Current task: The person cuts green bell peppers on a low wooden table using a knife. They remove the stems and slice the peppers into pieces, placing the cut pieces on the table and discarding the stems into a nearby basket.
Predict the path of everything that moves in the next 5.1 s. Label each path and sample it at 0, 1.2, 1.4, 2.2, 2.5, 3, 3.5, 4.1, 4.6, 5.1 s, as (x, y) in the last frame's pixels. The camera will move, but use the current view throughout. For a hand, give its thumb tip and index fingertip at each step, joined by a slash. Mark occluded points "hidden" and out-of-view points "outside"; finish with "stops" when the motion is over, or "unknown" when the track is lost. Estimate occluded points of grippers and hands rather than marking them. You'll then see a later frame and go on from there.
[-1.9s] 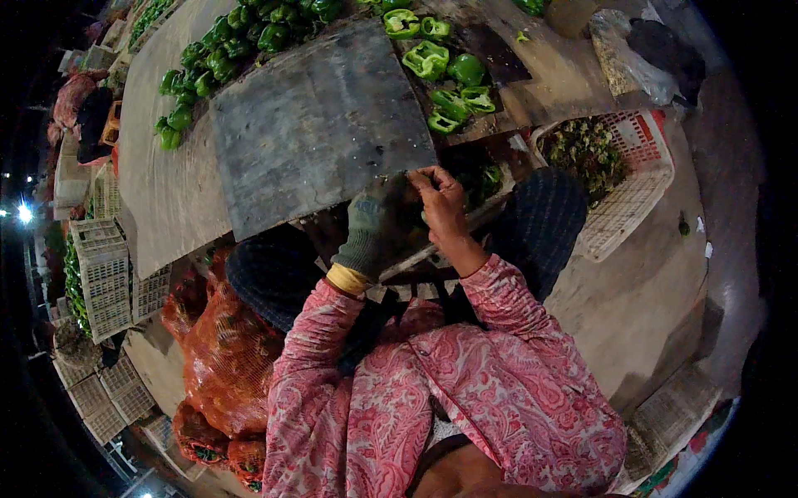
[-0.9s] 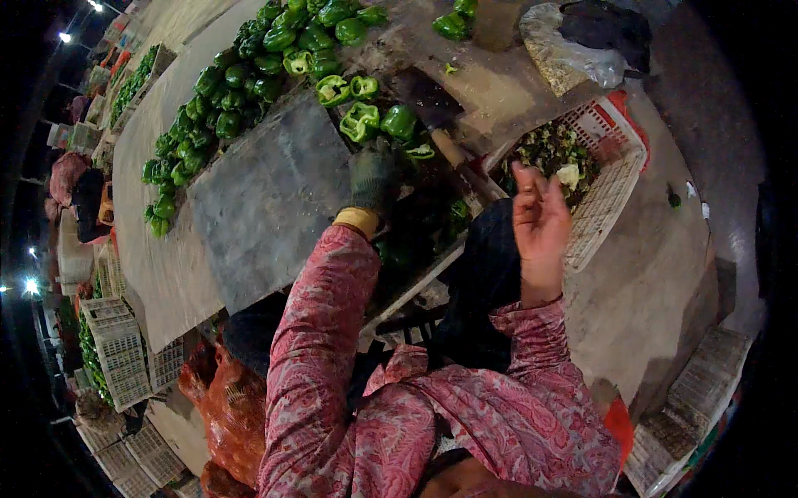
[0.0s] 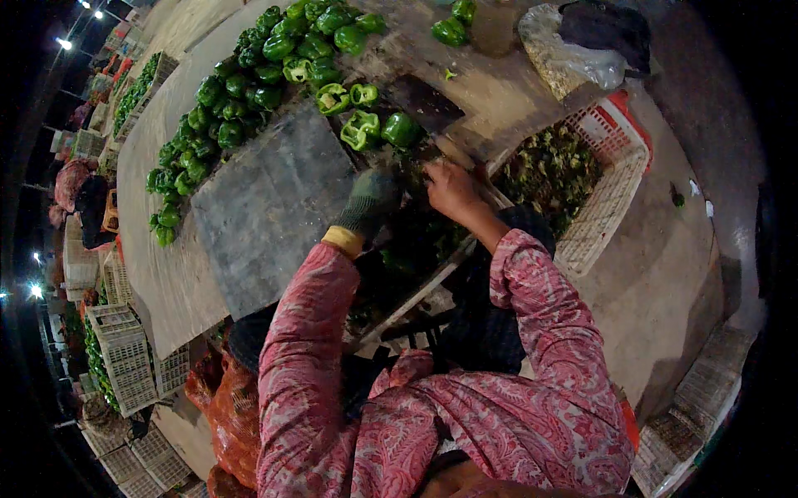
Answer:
green pepper half: (360, 129) (361, 198) hidden hidden hidden hidden hidden hidden hidden hidden
large cut green pepper: (400, 129) (400, 129) (400, 129) (406, 130) (389, 141) (364, 233) hidden hidden (332, 279) hidden
left hand: (402, 190)/(401, 173) (356, 221)/(354, 204) (403, 236)/(401, 216) (416, 130)/(401, 119) (376, 146)/(382, 132) (371, 241)/(359, 223) (390, 280)/(371, 238) (374, 305)/(351, 268) (327, 281)/(335, 267) (370, 294)/(363, 264)
right hand: (428, 181)/(425, 171) (391, 215)/(393, 195) (402, 208)/(405, 192) (446, 179)/(446, 166) (430, 180)/(433, 156) (387, 233)/(373, 212) (386, 238)/(370, 246) (360, 266)/(359, 244) (342, 270)/(342, 260) (363, 266)/(359, 238)

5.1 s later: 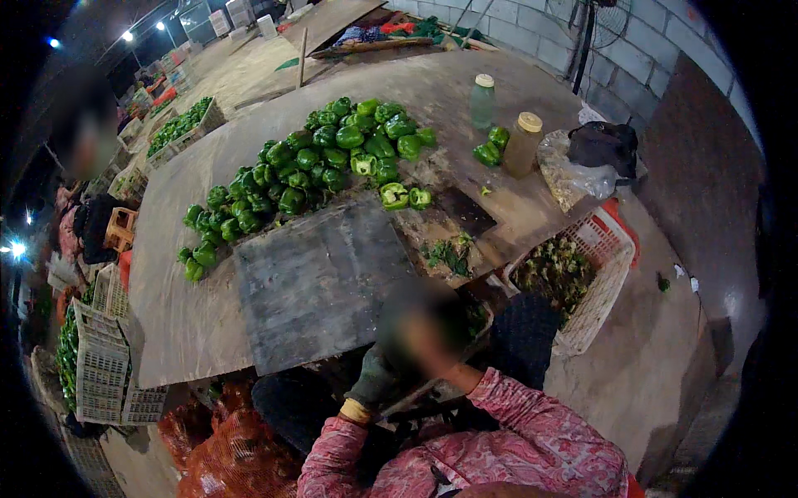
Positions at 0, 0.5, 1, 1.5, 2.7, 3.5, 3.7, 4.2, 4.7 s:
large cut green pepper: hidden hidden hidden (419, 355) (417, 377) (419, 371) (421, 365) (424, 353) (424, 351)
left hand: (411, 362)/(407, 337) (418, 366)/(413, 333) (415, 357)/(411, 342) (404, 360)/(412, 355) (418, 384)/(420, 377) (416, 376)/(421, 372) (415, 373)/(421, 371) (408, 365)/(410, 358) (420, 379)/(416, 359)
right hand: (399, 342)/(399, 317) (422, 338)/(413, 326) (422, 346)/(413, 330) (413, 371)/(407, 339) (419, 392)/(400, 359) (420, 390)/(402, 360) (422, 384)/(405, 354) (421, 362)/(414, 344) (424, 356)/(416, 340)

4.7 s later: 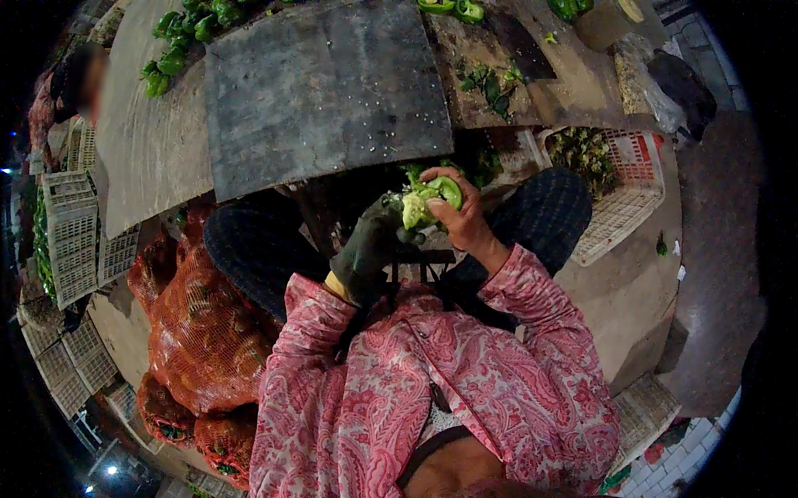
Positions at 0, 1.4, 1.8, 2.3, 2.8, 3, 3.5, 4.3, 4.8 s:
large cut green pepper: (434, 198) (445, 158) hidden hidden hidden hidden hidden hidden hidden
cut green pepper with core: (435, 5) (435, 5) (435, 5) outside (438, 14) (428, 32) (410, 137) (390, 168) (386, 165)
left hand: (417, 232)/(418, 204) (440, 182)/(443, 158) (431, 145)/(437, 134) outside (436, 18)/(434, 7) (431, 44)/(431, 33) (401, 153)/(392, 124) (399, 190)/(396, 169) (408, 191)/(401, 167)
right hand: (430, 203)/(425, 180) (437, 162)/(435, 152) (554, 161)/(538, 151) (568, 145)/(554, 135) (522, 133)/(509, 123) (493, 123)/(482, 112) (426, 129)/(414, 123) (392, 167)/(386, 153) (397, 166)/(383, 147)

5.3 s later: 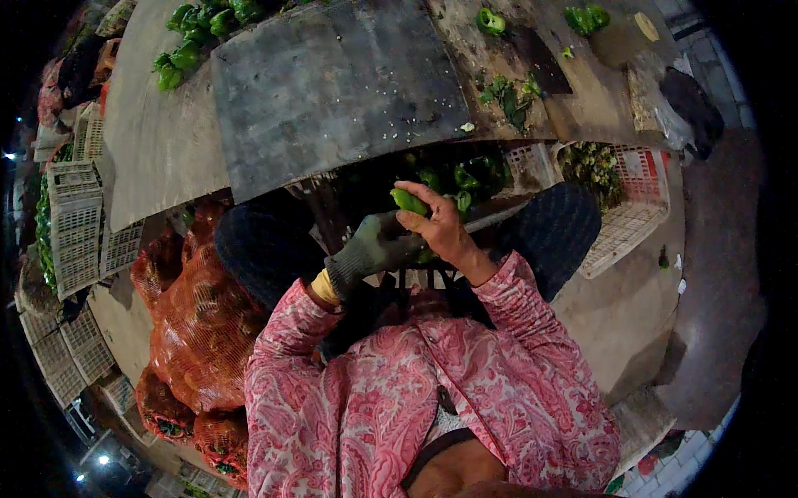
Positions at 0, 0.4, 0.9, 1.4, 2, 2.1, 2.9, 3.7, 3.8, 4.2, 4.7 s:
cut green pepper with core: (410, 203) (406, 217) (416, 217) (412, 220) (411, 221) (400, 233) (416, 317) (425, 313) (417, 317) (375, 294) (418, 284)
left hand: (421, 242)/(421, 228) (408, 225)/(407, 205) (419, 230)/(424, 217) (416, 234)/(422, 231) (418, 229)/(416, 216) (420, 237)/(415, 220) (425, 289)/(419, 267) (411, 299)/(414, 283) (397, 308)/(407, 294) (326, 295)/(334, 269) (404, 268)/(417, 234)
right hand: (400, 216)/(399, 186) (424, 203)/(427, 180) (424, 208)/(410, 202) (423, 202)/(407, 201) (430, 207)/(414, 193) (424, 206)/(405, 192) (382, 260)/(355, 274) (410, 265)/(384, 288) (405, 262)/(380, 279) (399, 230)/(383, 215) (431, 263)/(426, 243)

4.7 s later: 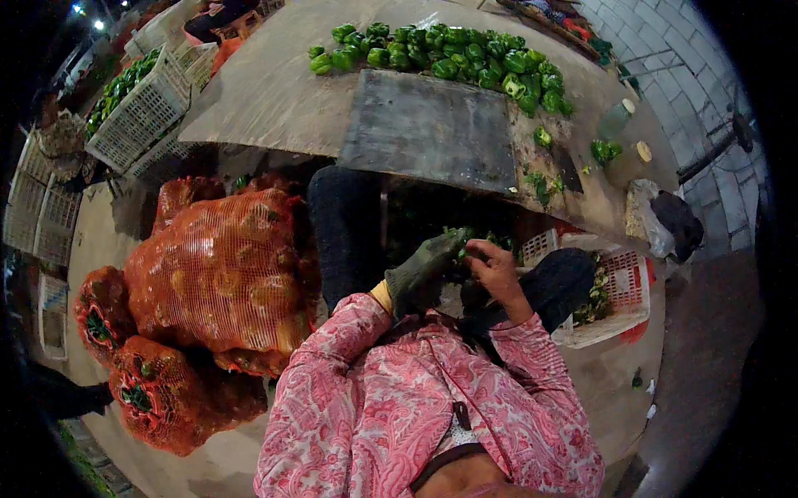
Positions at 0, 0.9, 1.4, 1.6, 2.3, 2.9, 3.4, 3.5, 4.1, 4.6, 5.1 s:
dark gray cutting board: (430, 129) (419, 127) (413, 134) (412, 131) hidden hidden hidden hidden hidden hidden hidden
left hand: (454, 246)/(465, 233) (429, 189)/(425, 169) (433, 184)/(429, 172) (431, 180)/(432, 174) unknown
right hand: (469, 257)/(469, 243) (484, 182)/(475, 187) (498, 182)/(485, 185) (496, 180)/(483, 183) (501, 175)/(493, 187) (505, 171)/(499, 180) (520, 170)/(513, 176) (516, 170)/(508, 177) (506, 175)/(496, 183) (479, 191)/(469, 193) (502, 214)/(495, 213)

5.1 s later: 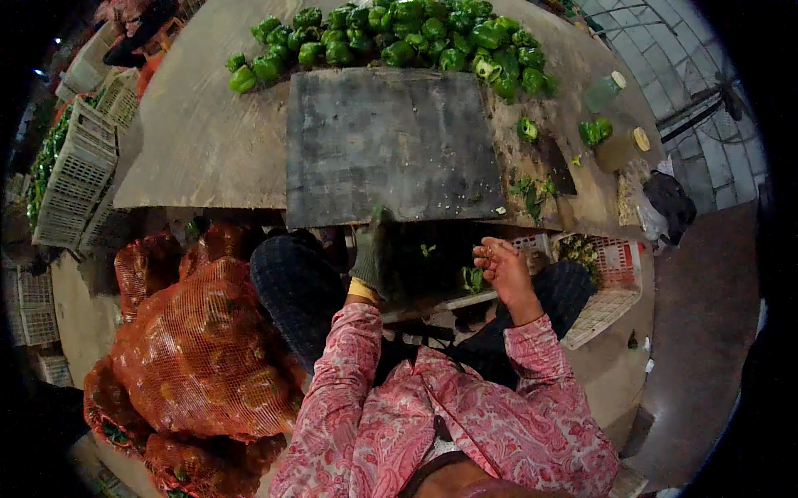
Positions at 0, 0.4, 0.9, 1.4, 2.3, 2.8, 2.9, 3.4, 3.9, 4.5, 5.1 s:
dark gray cutting board: hidden hidden hidden (365, 253) (345, 342) (360, 274) (379, 239) (425, 172) (401, 167) (392, 166) (382, 171)
cleaver with wooden handle: (556, 168) (556, 168) (556, 168) (556, 168) (556, 168) (556, 168) (556, 168) (556, 168) (554, 166) (504, 159) (337, 100)
right hand: (495, 242)/(486, 238) (528, 243)/(520, 238) (491, 247)/(483, 242) (489, 226)/(482, 222) (489, 211)/(478, 208) (488, 214)/(477, 210) (487, 217)/(478, 214) (503, 220)/(488, 211) (560, 205)/(568, 198) (501, 182)/(502, 175) (352, 129)/(359, 115)

